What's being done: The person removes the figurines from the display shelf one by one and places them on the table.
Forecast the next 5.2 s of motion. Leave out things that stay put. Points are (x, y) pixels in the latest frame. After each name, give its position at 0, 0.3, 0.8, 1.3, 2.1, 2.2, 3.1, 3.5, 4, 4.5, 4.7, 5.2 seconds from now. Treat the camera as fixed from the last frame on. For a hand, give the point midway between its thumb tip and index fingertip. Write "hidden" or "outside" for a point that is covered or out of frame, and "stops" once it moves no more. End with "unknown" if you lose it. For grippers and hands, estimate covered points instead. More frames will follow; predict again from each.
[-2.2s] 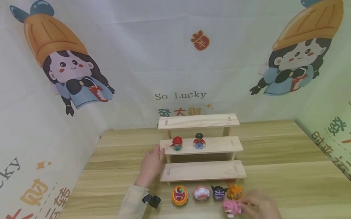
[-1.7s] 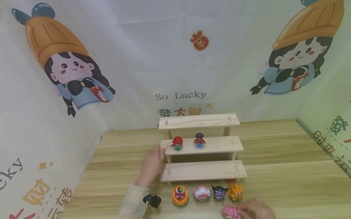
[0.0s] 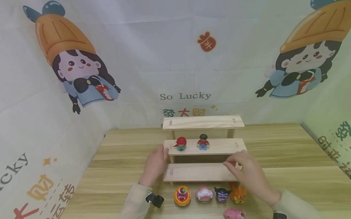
figurine with black cap and red jacket: (203, 142) (203, 142) (203, 143) (203, 143) (209, 159) (210, 161) (215, 207) (214, 213) stops
right hand: (217, 161) (208, 149) (198, 135) (196, 135) (202, 152) (202, 154) (206, 199) (205, 203) (204, 203) (204, 196) (204, 185) (194, 162)

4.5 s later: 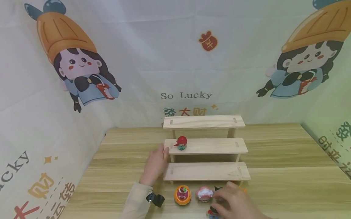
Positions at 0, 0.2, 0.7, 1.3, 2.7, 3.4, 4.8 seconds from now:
green figurine with red hat: (182, 143) (182, 143) (182, 143) (182, 143) (182, 146) (195, 176) (196, 173)
right hand: (205, 195) (204, 184) (194, 161) (181, 140) (178, 143) (183, 155) (188, 169)

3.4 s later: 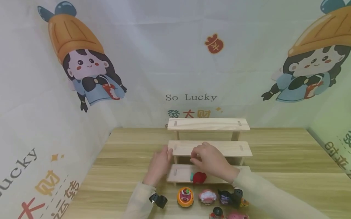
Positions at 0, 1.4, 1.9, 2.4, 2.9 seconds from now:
green figurine with red hat: (199, 178) (200, 175) (199, 185) (196, 214) hidden
right hand: (187, 157) (191, 170) (189, 180) (188, 206) (184, 209)

